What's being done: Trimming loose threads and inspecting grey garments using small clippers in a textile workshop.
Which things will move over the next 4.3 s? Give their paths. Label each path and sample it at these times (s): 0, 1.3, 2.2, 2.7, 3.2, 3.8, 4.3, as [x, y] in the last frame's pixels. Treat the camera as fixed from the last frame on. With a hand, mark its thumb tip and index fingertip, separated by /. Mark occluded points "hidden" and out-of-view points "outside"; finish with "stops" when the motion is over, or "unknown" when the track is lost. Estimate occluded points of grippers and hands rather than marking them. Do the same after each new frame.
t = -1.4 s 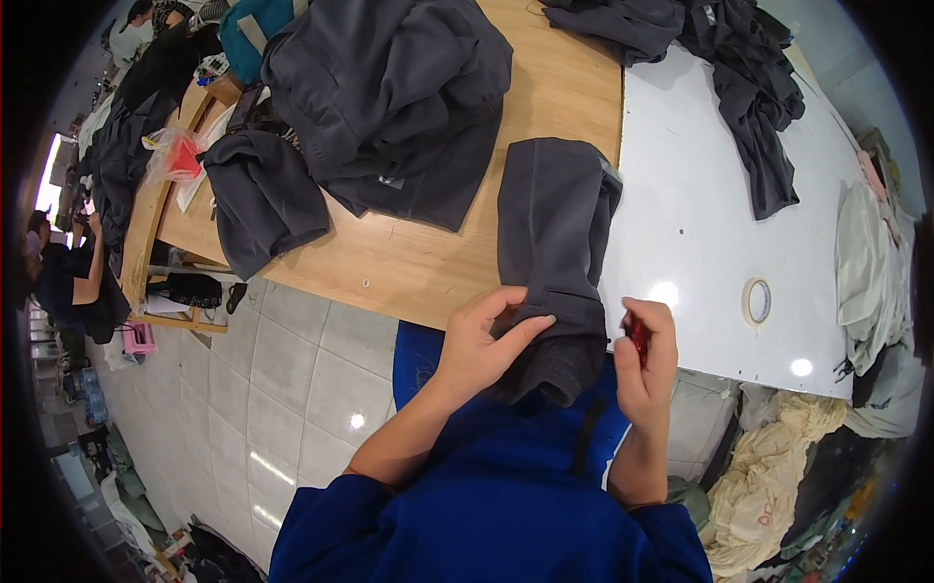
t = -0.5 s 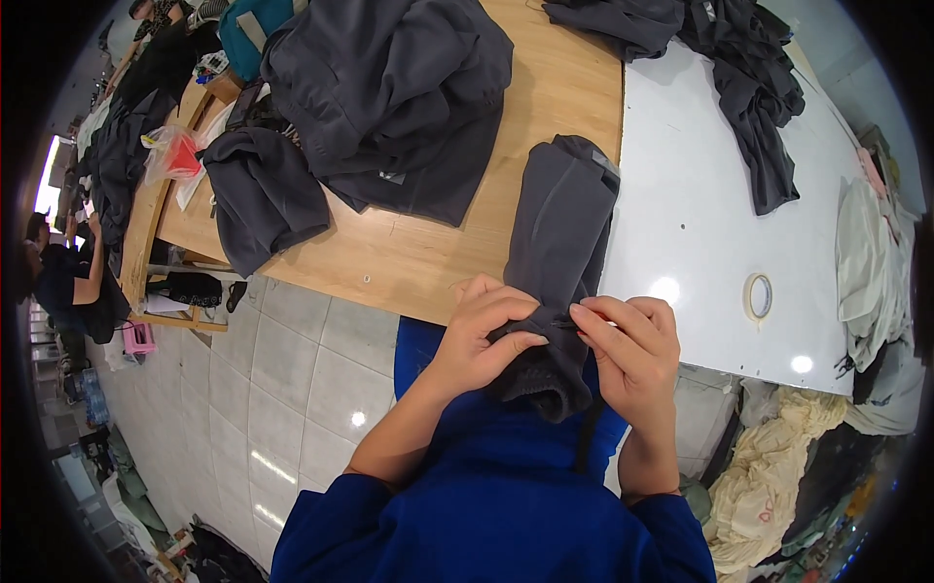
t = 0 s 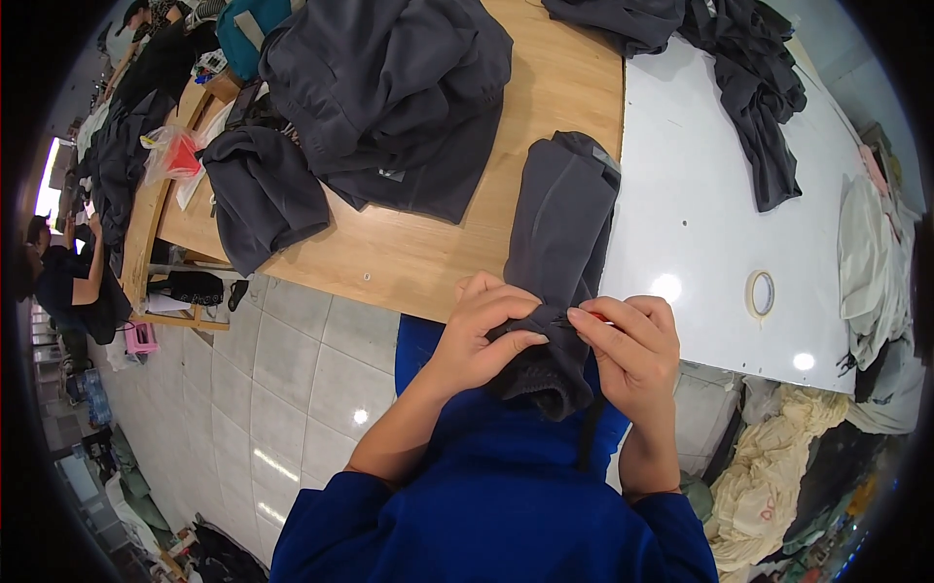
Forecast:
grey trousers: [558, 268] [495, 237] [503, 238] [506, 238] [507, 237] [482, 238] [498, 232]
red-handled thread clippers: [595, 319] [571, 308] [540, 325] [528, 315] [537, 318] [557, 306] [559, 311]
left hand: [541, 341]/[539, 322] [399, 274]/[386, 261] [444, 300]/[402, 269] [485, 317]/[404, 256] [490, 321]/[415, 253] [344, 288]/[349, 268] [464, 297]/[480, 274]
right hand: [599, 336]/[578, 315] [573, 316]/[563, 290] [540, 334]/[531, 307] [530, 323]/[532, 298] [539, 323]/[538, 301] [553, 317]/[551, 289] [542, 320]/[550, 286]

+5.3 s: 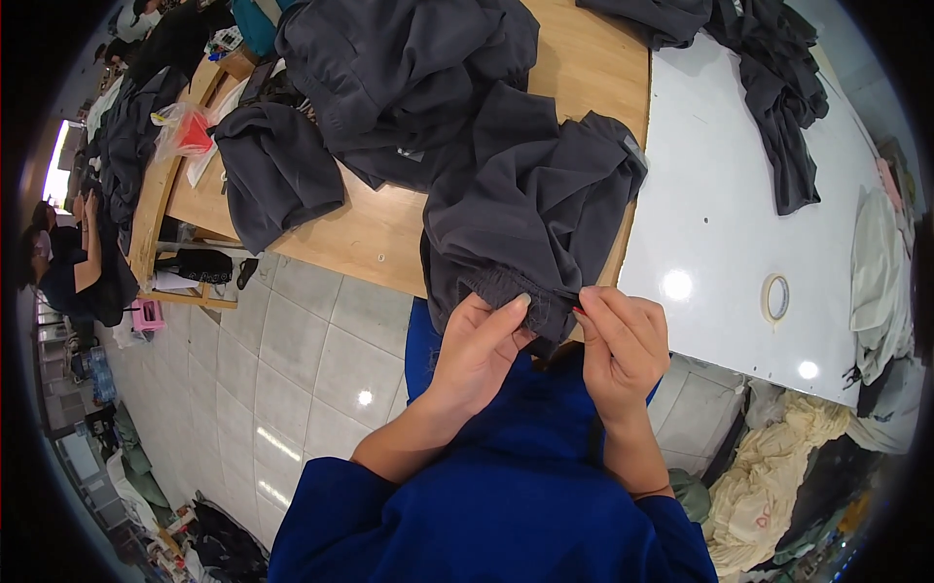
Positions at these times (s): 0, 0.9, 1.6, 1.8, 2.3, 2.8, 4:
red-handled thread clippers: [579, 308] [582, 311] [583, 318] [581, 317] [581, 315] [579, 320] [576, 364]
left hand: [514, 301]/[533, 279] [522, 302]/[542, 289] [521, 305]/[542, 292] [524, 307]/[542, 295] [528, 306]/[545, 294] [526, 304]/[544, 294] [518, 303]/[545, 309]
right hand: [581, 313]/[587, 293] [584, 316]/[591, 297] [584, 322]/[590, 303] [585, 322]/[588, 303] [585, 320]/[587, 302] [582, 324]/[585, 305] [562, 344]/[593, 299]

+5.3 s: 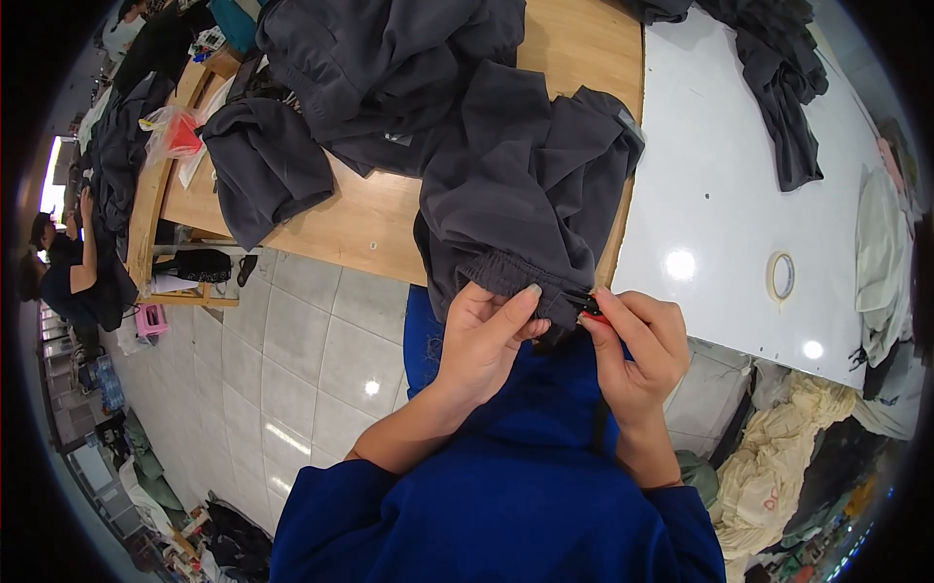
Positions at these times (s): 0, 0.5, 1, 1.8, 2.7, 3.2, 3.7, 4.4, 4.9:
red-handled thread clippers: [591, 309] [593, 309] [616, 341] [606, 311] [599, 316] [602, 324] [602, 323] [605, 350] [579, 384]
left hand: [522, 294]/[528, 276] [528, 299]/[535, 278] [520, 284]/[547, 291] [525, 289]/[547, 272] [533, 299]/[550, 277] [528, 304]/[549, 283] [527, 302]/[548, 283] [533, 301]/[557, 284] [508, 276]/[532, 256]
right hand: [587, 318]/[602, 292] [590, 317]/[605, 292] [574, 329]/[599, 291] [593, 321]/[615, 290] [591, 326]/[608, 298] [592, 331]/[610, 304] [593, 332]/[611, 305] [567, 339]/[598, 301] [541, 384]/[563, 353]

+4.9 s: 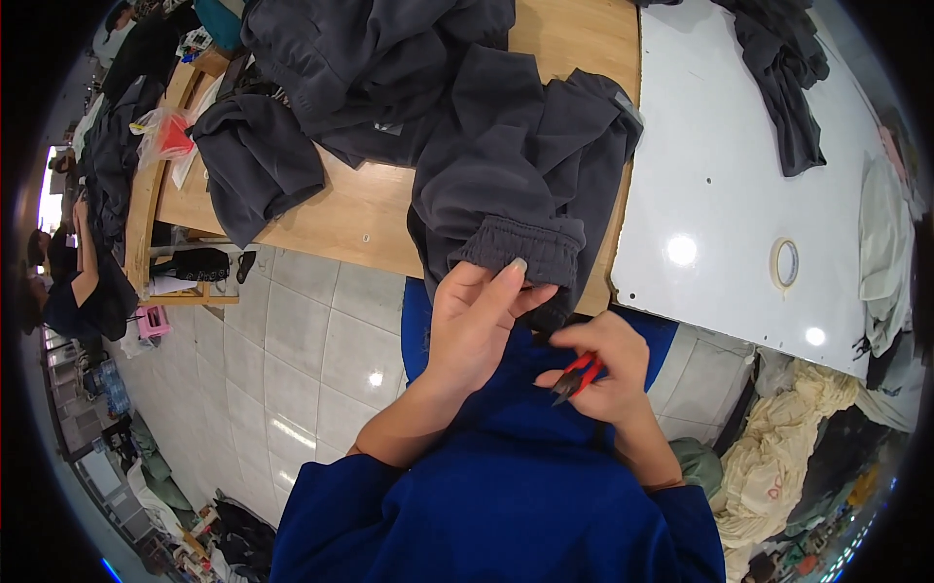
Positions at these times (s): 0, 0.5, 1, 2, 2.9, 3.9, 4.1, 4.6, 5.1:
grey trousers: [515, 182] [514, 186] [515, 187] [523, 187] [528, 180] [522, 193] [513, 194] [533, 194] [518, 196]
red-handled thread clippers: [578, 377] [595, 306] [585, 308] [592, 312] [596, 317] [625, 280] [618, 280] [629, 288] [621, 291]
left hand: [501, 267]/[525, 245] [527, 293]/[541, 266] [532, 297]/[546, 272] [521, 289]/[541, 266] [530, 295]/[541, 290] unknown
right hand: [539, 377]/[560, 345] [580, 319]/[604, 286] [578, 323]/[598, 290] [580, 323]/[601, 290] [591, 301]/[586, 260] [601, 273]/[604, 257] [596, 273]/[597, 257] [613, 273]/[613, 262] [601, 286]/[599, 269]

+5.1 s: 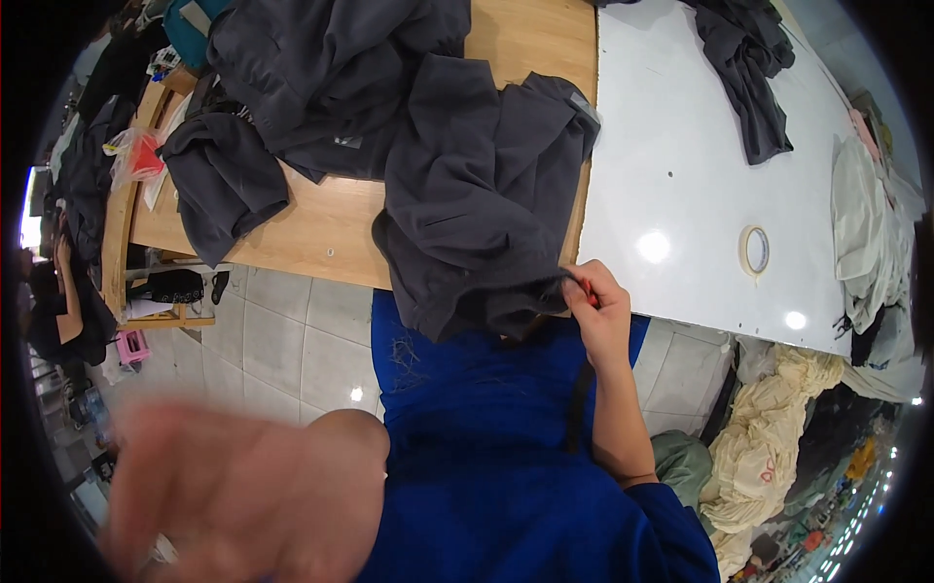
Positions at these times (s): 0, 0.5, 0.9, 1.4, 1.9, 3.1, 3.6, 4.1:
grey trousers: [479, 201] [492, 234] [471, 233] [463, 221] [461, 228] [486, 233] stops
red-handled thread clippers: [587, 290] [587, 283] [580, 308] [594, 281] [603, 315] [542, 316] [537, 328] [539, 331]
left hand: [482, 467]/[423, 312] [494, 331]/[506, 304] [476, 286]/[493, 287] [519, 276]/[534, 273] [530, 329]/[526, 307] [460, 326]/[494, 316] [458, 343]/[494, 347] [461, 324]/[500, 344]
right hand: [566, 285]/[563, 269] [549, 290]/[538, 294] [531, 304]/[551, 274] [569, 269]/[566, 248] [561, 296]/[556, 298] [540, 327]/[543, 282] [533, 344]/[531, 298] [531, 348]/[530, 311]

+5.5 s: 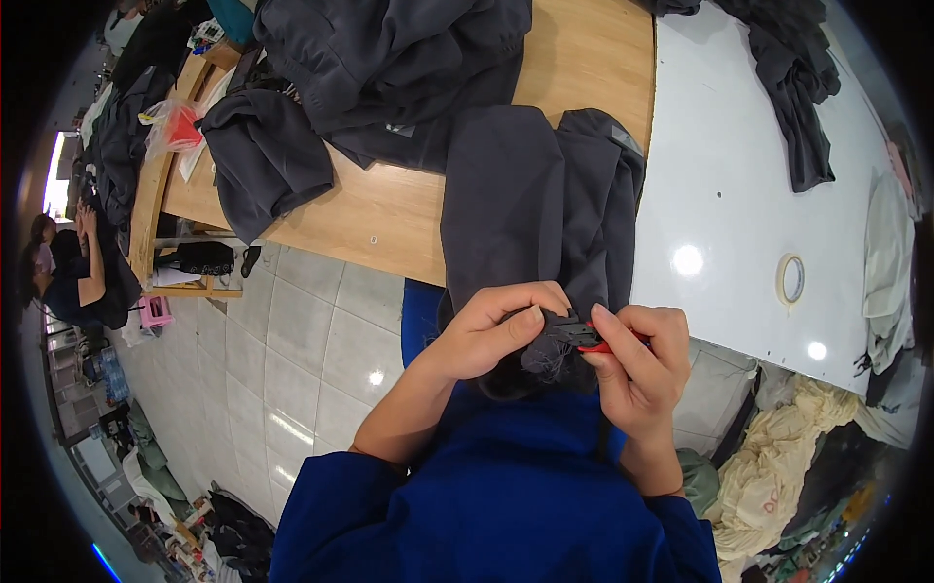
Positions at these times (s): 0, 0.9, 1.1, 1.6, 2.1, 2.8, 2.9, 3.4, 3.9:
red-handled thread clippers: [595, 340] [572, 434] [604, 391] [596, 330] [572, 332] [584, 337] [586, 336] [590, 341] [595, 339]
left hand: [540, 317]/[565, 328] [533, 292]/[556, 308] [521, 286]/[548, 304] [506, 271]/[544, 303] [521, 281]/[553, 312] [541, 292]/[559, 305] [542, 292]/[558, 304] [545, 296]/[556, 300] [546, 294]/[552, 295]
right hand: [578, 353]/[595, 313] [534, 417]/[548, 346] [536, 398]/[564, 366] [557, 350]/[590, 288] [561, 349]/[573, 308] [571, 349]/[588, 312] [572, 350]/[589, 312] [576, 355]/[596, 316] [572, 357]/[597, 309]

